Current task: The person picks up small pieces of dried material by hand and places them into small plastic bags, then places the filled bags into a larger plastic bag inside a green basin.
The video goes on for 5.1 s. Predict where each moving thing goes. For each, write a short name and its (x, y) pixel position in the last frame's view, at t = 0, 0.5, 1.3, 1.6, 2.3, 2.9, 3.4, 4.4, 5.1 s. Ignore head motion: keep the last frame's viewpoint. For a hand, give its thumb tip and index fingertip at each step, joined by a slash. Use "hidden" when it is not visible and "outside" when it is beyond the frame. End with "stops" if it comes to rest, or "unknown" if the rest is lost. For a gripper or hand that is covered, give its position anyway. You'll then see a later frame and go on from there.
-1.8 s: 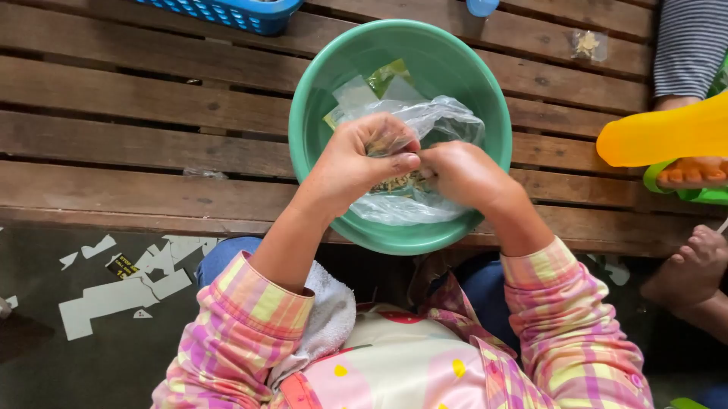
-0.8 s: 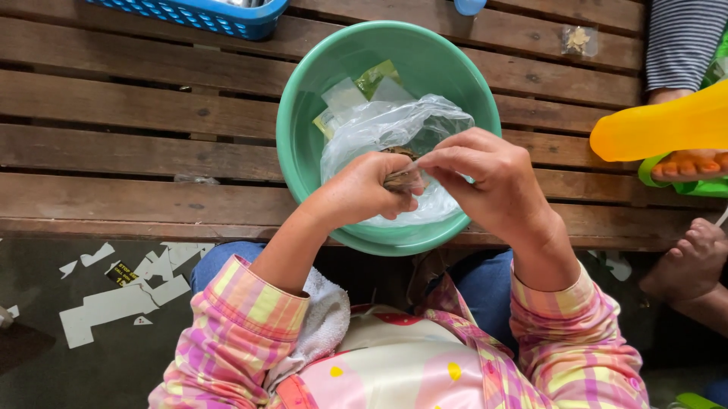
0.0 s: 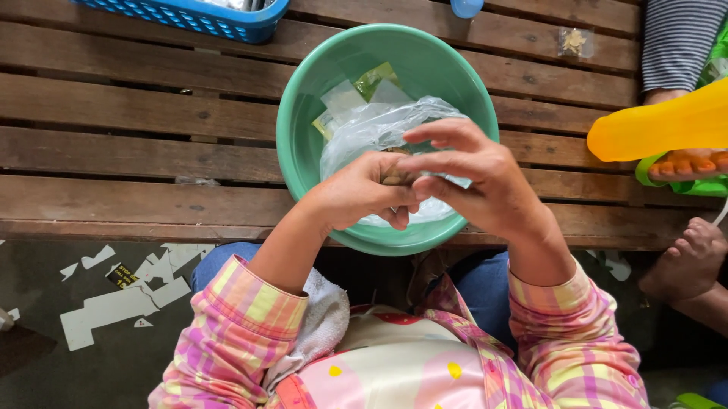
small clear plastic sachet: (397, 173) (402, 171) (404, 169) (404, 171) (409, 161) (409, 165) (420, 161) (436, 155) (433, 159)
left hand: (423, 196)/(427, 189) (430, 183)/(428, 189) (412, 140)/(410, 143) (408, 139)/(405, 132) (386, 134)/(391, 128) (405, 139)/(406, 133) (414, 151)/(420, 156) (368, 136)/(371, 129) (412, 145)/(411, 129)
right hand: (413, 183)/(403, 161) (420, 167)/(419, 164) (410, 144)/(412, 133) (419, 141)/(425, 137) (422, 146)/(425, 135) (430, 148)/(427, 126) (434, 123)/(430, 125) (452, 139)/(454, 139) (444, 144)/(449, 145)

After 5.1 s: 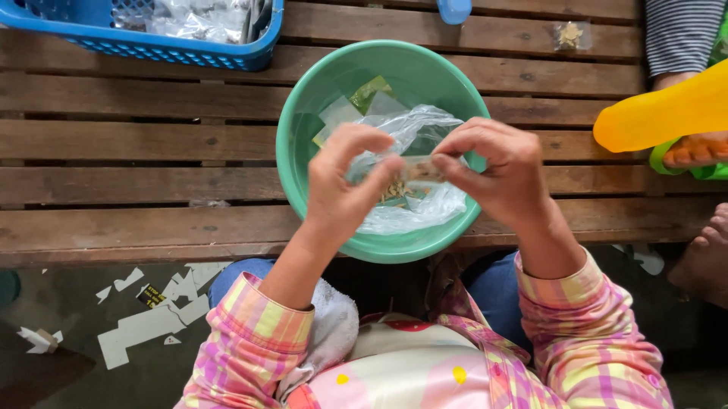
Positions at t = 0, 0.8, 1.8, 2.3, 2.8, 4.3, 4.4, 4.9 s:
small clear plastic sachet: (421, 169) (414, 176) (566, 75) stops
small clear plastic sachet: (384, 105) (384, 105) (384, 105) (384, 105) (384, 105) (383, 115) (384, 116) (397, 124)
large translucent plastic bag of dried pieces: (404, 170) (404, 170) (404, 170) (394, 193) (402, 177) (403, 194) stops
left hand: (399, 158)/(395, 144) (395, 159)/(397, 166) (357, 161)/(381, 154) (374, 183)/(388, 177) (353, 174)/(378, 138) (367, 216)/(377, 222) stops
right hand: (430, 154)/(435, 155) (410, 143)/(412, 149) (487, 95)/(483, 95) (432, 174)/(404, 119) (429, 236)/(428, 239) (399, 107)/(385, 93) (406, 112)/(381, 102) (400, 108)/(398, 106)

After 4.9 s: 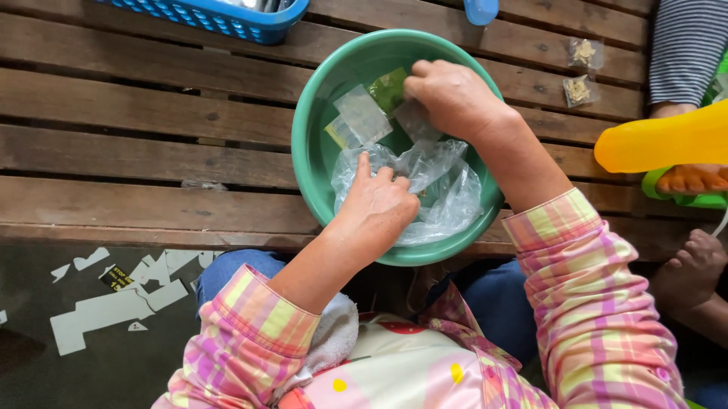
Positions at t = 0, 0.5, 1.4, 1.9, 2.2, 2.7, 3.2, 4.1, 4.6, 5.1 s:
small clear plastic sachet: (416, 120) (419, 120) (473, 109) (433, 180) (427, 179) (419, 183) (431, 176) (448, 158) (457, 168) (451, 180)
left hand: (373, 212)/(388, 223) (392, 210)/(403, 209) (382, 154)/(396, 151) (435, 165)/(433, 170) (430, 164)/(428, 162) (426, 154)/(430, 161) (427, 165)/(424, 155) (434, 175)/(431, 129) (434, 161)/(449, 139) (438, 166)/(446, 153)
right hand: (420, 103)/(419, 102) (426, 118)/(423, 110) (498, 95)/(496, 102) (437, 176)/(440, 167) (432, 177)/(432, 170) (411, 187)/(416, 182) (424, 175)/(429, 161) (460, 147)/(465, 142) (473, 143)/(455, 150) (455, 161)/(440, 165)

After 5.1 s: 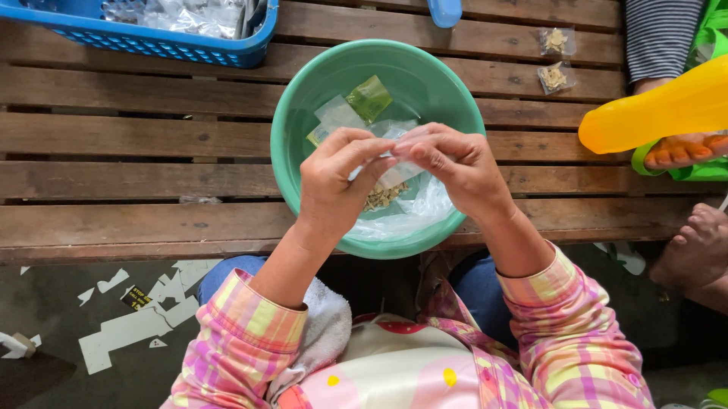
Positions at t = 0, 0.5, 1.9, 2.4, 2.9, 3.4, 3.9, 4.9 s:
small clear plastic sachet: (399, 166) (392, 175) (380, 178) (390, 183) (387, 187) (382, 185) (381, 188) (383, 177)
left hand: (393, 156)/(395, 143) (385, 153)/(396, 152) (370, 150)/(365, 148) (379, 166)/(375, 158) (380, 165)/(379, 158) (374, 166)/(373, 159) (377, 172)/(376, 164) (365, 170)/(367, 164)
right hand: (409, 150)/(398, 156) (400, 171)/(401, 152) (400, 186)/(361, 174) (415, 175)/(385, 169) (357, 190)/(362, 172) (400, 191)/(380, 178) (396, 177)/(389, 173) (391, 179)/(390, 175)

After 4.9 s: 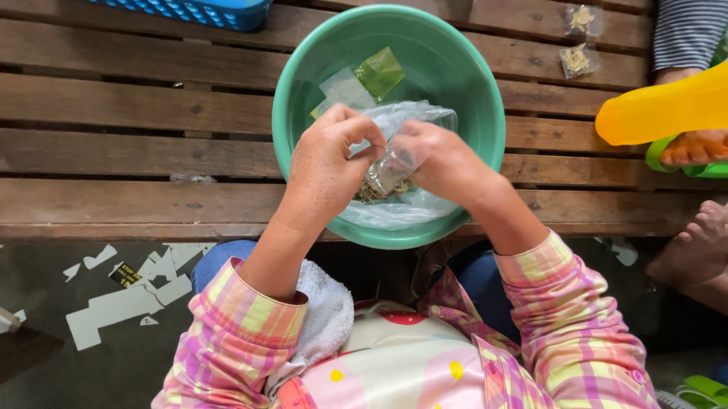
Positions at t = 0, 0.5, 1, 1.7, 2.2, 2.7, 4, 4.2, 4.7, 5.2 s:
small clear plastic sachet: (397, 162) (415, 149) (397, 132) (356, 93) (360, 86) (408, 132) (389, 132) (380, 124) (381, 127) (381, 132)
tan dried flake: hidden (441, 151) (397, 131) (361, 98) (359, 96) (401, 131) (383, 135) (370, 125) (375, 127) (372, 134)
left hand: (377, 153)/(380, 148) (385, 136)/(387, 158) (353, 123)/(367, 137) (344, 99)/(343, 110) (344, 95)/(336, 103) (388, 129)/(382, 127) (345, 134)/(371, 137) (339, 123)/(360, 129) (349, 126)/(364, 130) (330, 136)/(356, 138)
right hand: (401, 163)/(400, 160) (453, 157)/(449, 149) (417, 154)/(413, 153) (351, 168)/(334, 139) (385, 155)/(359, 141) (383, 177)/(369, 148) (413, 122)/(402, 111) (431, 109)/(429, 105) (404, 162)/(399, 164) (429, 110)/(425, 109)

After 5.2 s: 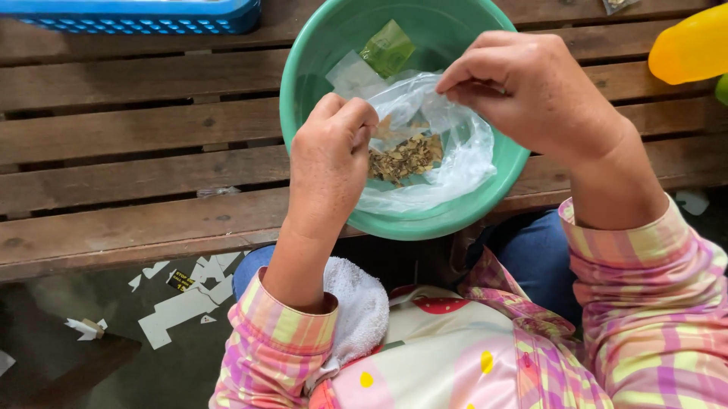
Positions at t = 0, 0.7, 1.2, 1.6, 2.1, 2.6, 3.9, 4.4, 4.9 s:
small clear plastic sachet: (394, 123) (387, 123) (385, 124) (384, 123) (385, 125) (384, 125) (385, 128) (381, 134) (382, 133)
left hand: (341, 135)/(368, 135) (351, 127)/(361, 135) (351, 127)/(359, 133) (350, 128)/(360, 134) (352, 128)/(360, 135) (355, 129)/(361, 134) (358, 128)/(362, 135) (351, 130)/(358, 139) (352, 129)/(358, 138)
right hand: (444, 91)/(439, 91) (465, 157)/(456, 146) (459, 142)/(449, 133) (422, 149)/(411, 131) (442, 159)/(419, 128) (408, 146)/(416, 142) (439, 125)/(435, 135) (410, 146)/(400, 138) (409, 157)/(388, 128)

